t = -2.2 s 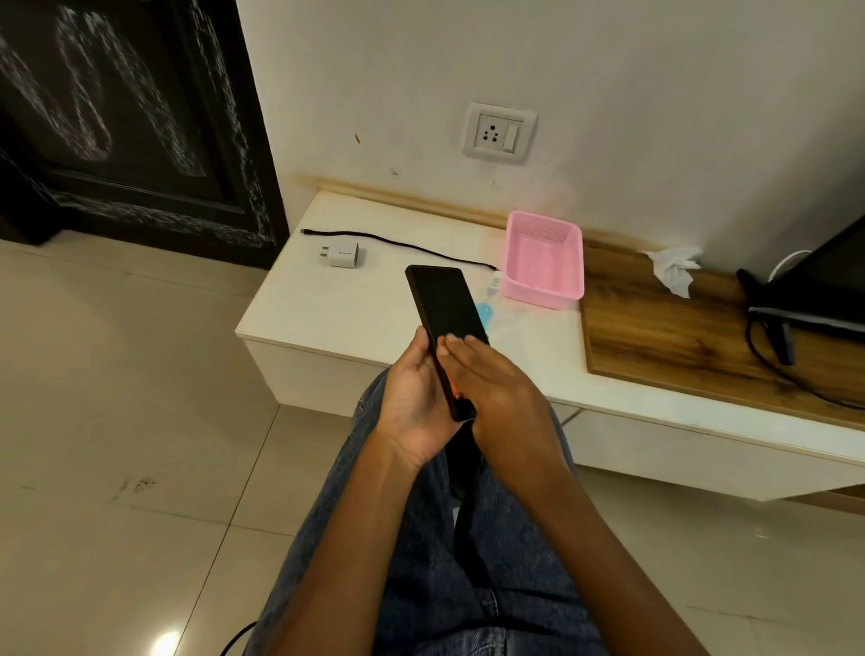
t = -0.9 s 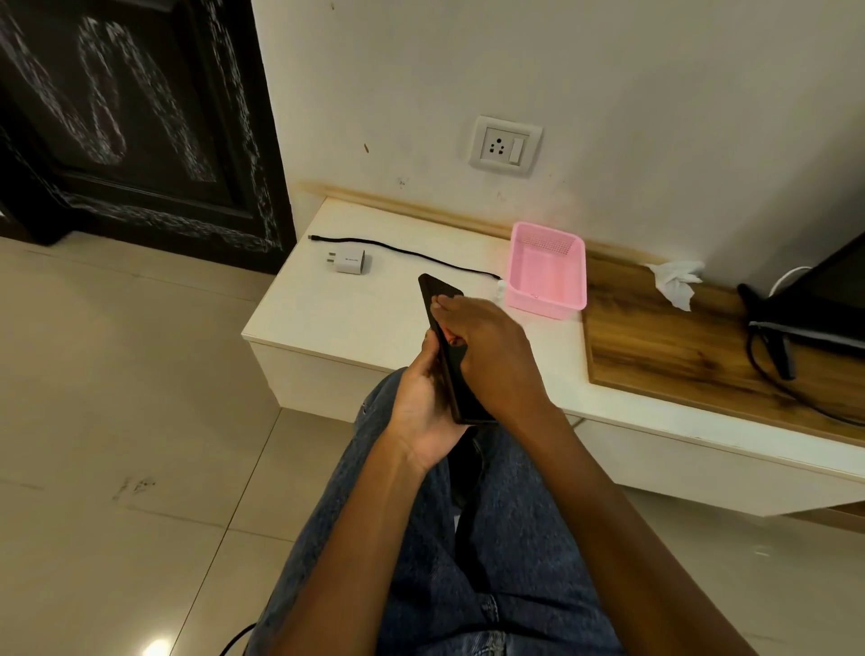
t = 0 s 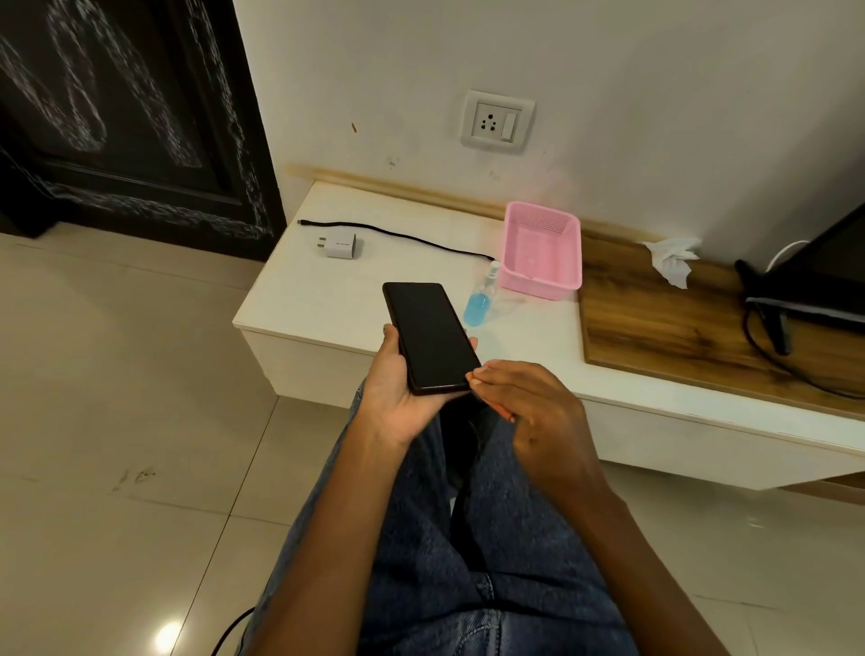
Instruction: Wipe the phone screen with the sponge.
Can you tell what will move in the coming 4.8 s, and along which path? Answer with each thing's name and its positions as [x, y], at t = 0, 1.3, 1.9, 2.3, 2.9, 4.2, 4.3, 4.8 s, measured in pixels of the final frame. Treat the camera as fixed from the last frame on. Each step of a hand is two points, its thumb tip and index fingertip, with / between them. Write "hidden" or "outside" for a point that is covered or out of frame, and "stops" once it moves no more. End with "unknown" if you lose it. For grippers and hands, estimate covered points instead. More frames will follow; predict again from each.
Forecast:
black smartphone: [432, 337] [457, 323] [465, 333] [465, 338] [463, 346] [459, 319] [461, 326] [469, 303]
orange sponge cloth: [500, 410] [503, 349] [524, 296] [522, 290] [482, 318] [453, 350] [477, 322] [442, 310]
left hand: [395, 322]/[454, 320] [420, 308]/[483, 312] [429, 313]/[493, 321] [428, 316]/[489, 325] [428, 314]/[494, 329] [416, 316]/[489, 349] [428, 313]/[494, 338] [425, 324]/[475, 339]
right hand: [504, 388]/[476, 375] [508, 355]/[503, 316] [527, 296]/[510, 262] [537, 276]/[522, 254] [512, 301]/[505, 280] [463, 402]/[450, 361] [461, 373]/[456, 334] [448, 389]/[466, 364]

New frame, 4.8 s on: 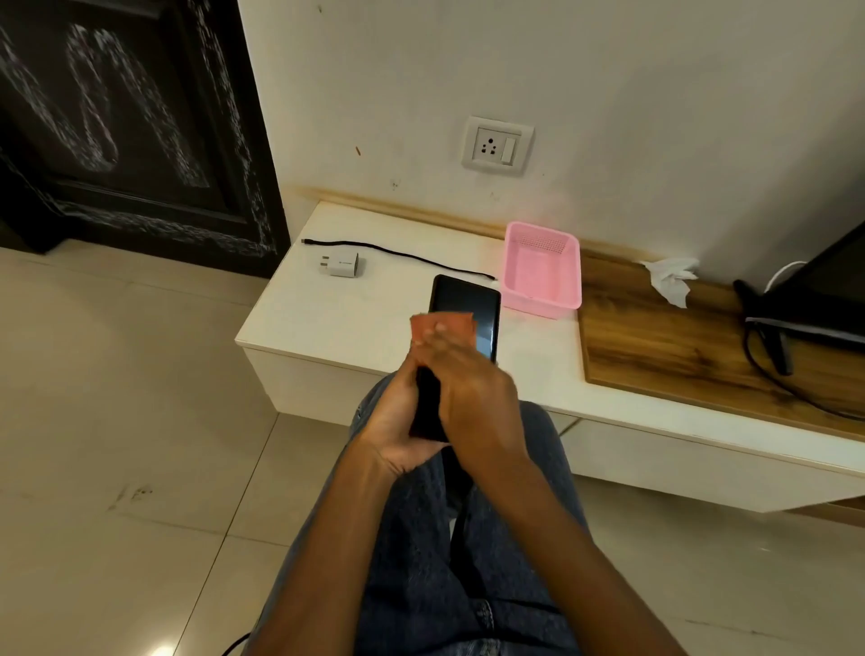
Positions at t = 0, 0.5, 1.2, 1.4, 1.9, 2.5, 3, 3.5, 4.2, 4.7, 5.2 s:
black smartphone: [470, 325] [447, 345] [461, 359] [453, 361] [440, 355] [440, 348] [449, 354] [463, 361] [444, 350] [442, 348] [464, 335]
orange sponge cloth: [443, 330] [455, 384] [494, 282] [483, 317] [477, 400] [436, 402] [452, 308] [485, 283] [456, 381] [445, 407] [447, 401]
left hand: [426, 345]/[475, 361] [405, 337]/[469, 354] [429, 339]/[488, 351] [417, 342]/[477, 352] [402, 342]/[466, 350] [377, 336]/[455, 345] [380, 333]/[480, 338] [402, 331]/[489, 334] [367, 337]/[474, 343] [358, 336]/[453, 336] [374, 320]/[475, 343]
right hand: [448, 409]/[467, 385] [465, 423]/[438, 397] [495, 311]/[481, 288] [488, 357]/[473, 328] [480, 450]/[462, 414] [444, 440]/[419, 420] [458, 341]/[432, 314] [486, 315]/[464, 284] [476, 416]/[446, 395] [460, 437]/[429, 421] [471, 410]/[445, 395]

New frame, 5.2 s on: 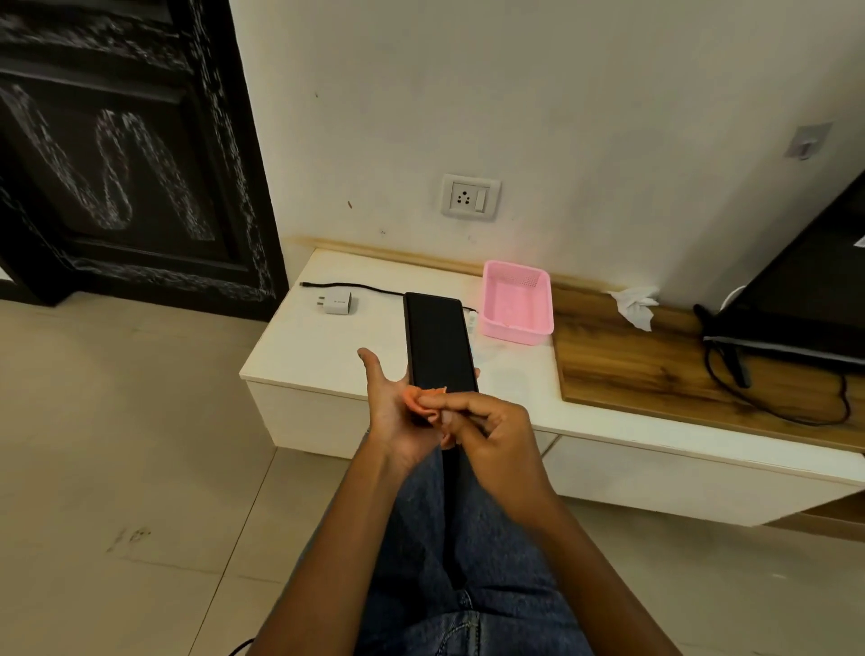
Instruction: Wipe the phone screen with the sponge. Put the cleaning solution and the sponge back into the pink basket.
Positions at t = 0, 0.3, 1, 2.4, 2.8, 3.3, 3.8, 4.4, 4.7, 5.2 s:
black smartphone: [439, 352] [429, 345] [410, 342] [412, 338] stops
orange sponge cloth: [424, 402] [475, 361] [453, 399] [427, 402] [438, 384] [452, 359] [476, 347] [515, 310] [507, 327] [504, 325]
left hand: [364, 342]/[450, 360] [369, 326]/[435, 328] [371, 317]/[407, 333] [386, 321]/[391, 332] [414, 330]/[416, 331] [446, 318]/[440, 314] [468, 300]/[466, 302] [510, 276]/[509, 277] [497, 269]/[496, 299] [482, 263]/[494, 281]
right hand: [444, 410]/[421, 395] [494, 349]/[484, 330] [447, 343]/[437, 351] [423, 340]/[429, 353] [440, 335]/[439, 343] [464, 326]/[466, 321] [493, 329]/[502, 321] [534, 292]/[536, 290] [527, 311]/[527, 307] [522, 304]/[518, 299]

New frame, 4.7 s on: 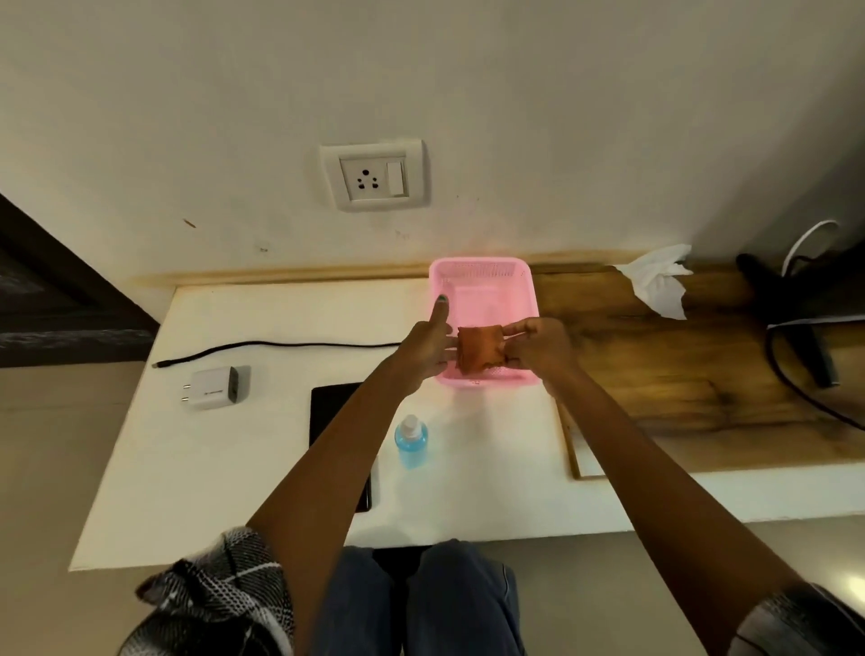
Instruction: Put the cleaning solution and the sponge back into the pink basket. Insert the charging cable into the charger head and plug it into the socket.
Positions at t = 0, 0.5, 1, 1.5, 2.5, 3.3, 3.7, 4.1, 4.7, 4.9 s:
small spray bottle of blue cleaner: [411, 440] [411, 440] [410, 443] [444, 391] [479, 296] stops
white charger head: [212, 388] [212, 388] [212, 388] [212, 388] [212, 388] [212, 388] [212, 388] [207, 392] [132, 401] [134, 399]
black charging cable: [297, 344] [297, 344] [297, 344] [297, 344] [297, 344] [297, 344] [297, 344] [297, 344] [294, 338] [282, 320]
left hand: [445, 297]/[454, 332] [414, 306]/[441, 325] [401, 465]/[398, 446] [456, 435]/[436, 397] [484, 333]/[462, 291] [260, 394]/[218, 361] [238, 405]/[197, 366] [219, 400]/[187, 380] [143, 402]/[111, 398] [143, 401]/[116, 395]
right hand: [504, 350]/[504, 339] [493, 358]/[486, 348] [397, 462]/[420, 415] [447, 385]/[453, 371] [479, 281]/[498, 268] [294, 369]/[283, 364] [223, 349]/[220, 342] [192, 336]/[189, 332] [191, 361]/[192, 356] [187, 337]/[186, 338]

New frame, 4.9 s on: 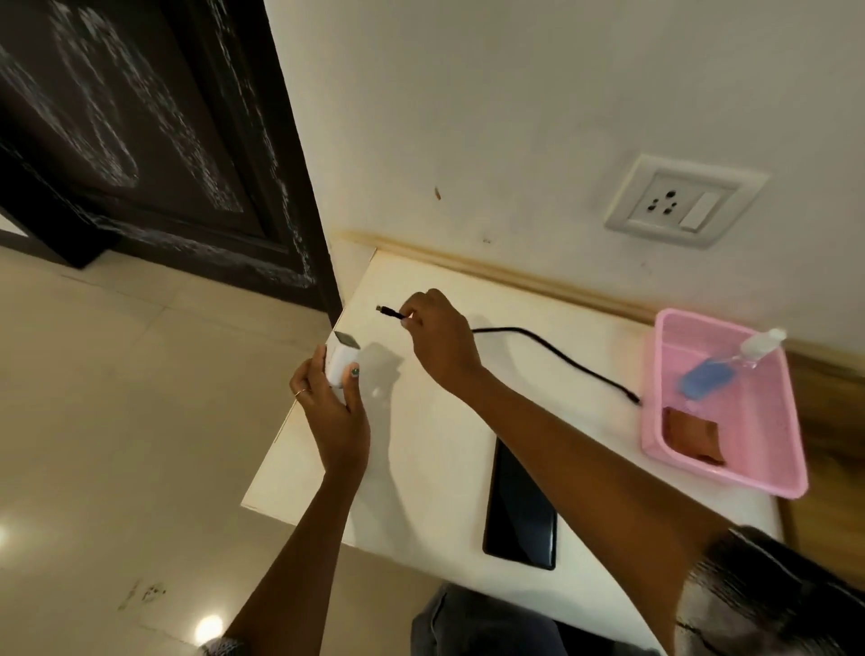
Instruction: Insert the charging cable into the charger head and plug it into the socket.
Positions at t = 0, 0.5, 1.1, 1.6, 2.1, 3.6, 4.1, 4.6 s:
white charger head: [342, 358] [458, 464] hidden hidden hidden hidden outside hidden
black charging cable: [520, 331] [653, 351] hidden hidden hidden hidden outside outside
left hand: [352, 365]/[324, 348] [457, 470]/[449, 439] unknown
right hand: [409, 314]/[405, 315] [658, 377]/[651, 358] unknown

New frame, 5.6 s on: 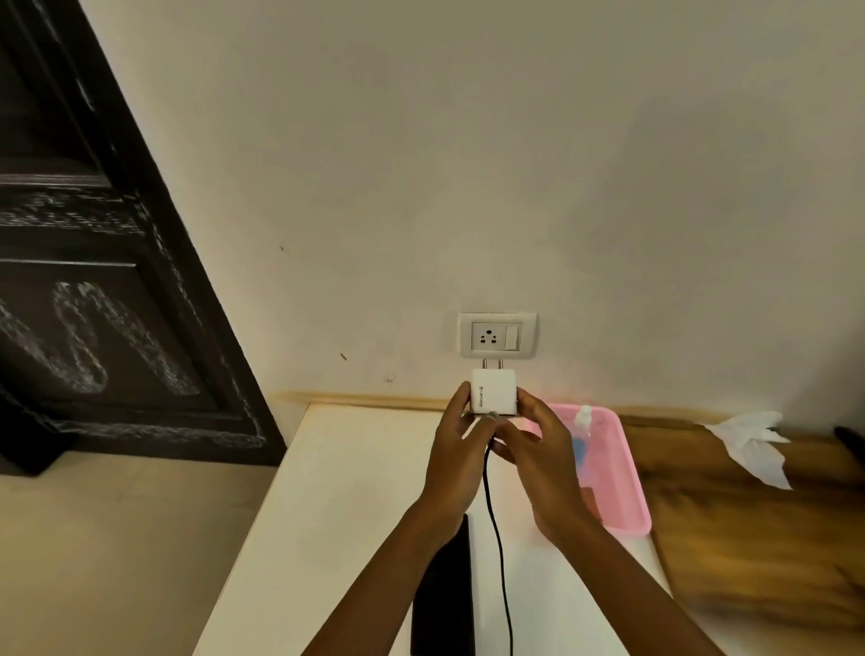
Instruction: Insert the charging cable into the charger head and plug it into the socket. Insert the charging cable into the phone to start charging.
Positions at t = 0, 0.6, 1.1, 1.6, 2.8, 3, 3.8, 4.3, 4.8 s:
black smartphone: [446, 602] [446, 602] [446, 602] [446, 602] [447, 600] [453, 609] outside [429, 553] [411, 550]
white charger head: [493, 391] [490, 361] [489, 351] stops
black charging cable: [499, 541] [492, 498] [515, 496] [551, 495] [545, 483] [545, 483] [545, 483] [546, 491] [564, 449]
left hand: [493, 416]/[479, 377] [483, 374]/[482, 354] [477, 358]/[470, 346] [477, 356]/[471, 342] [412, 603]/[423, 608] [419, 628]/[432, 615] [406, 619]/[486, 616] [394, 532]/[442, 513] [379, 540]/[425, 511]
right hand: [496, 415]/[507, 382] [499, 380]/[500, 359] [501, 360]/[505, 349] [501, 358]/[504, 351] [483, 636]/[473, 626] [487, 622]/[476, 618] outside [523, 611]/[539, 615] [507, 533]/[502, 543]

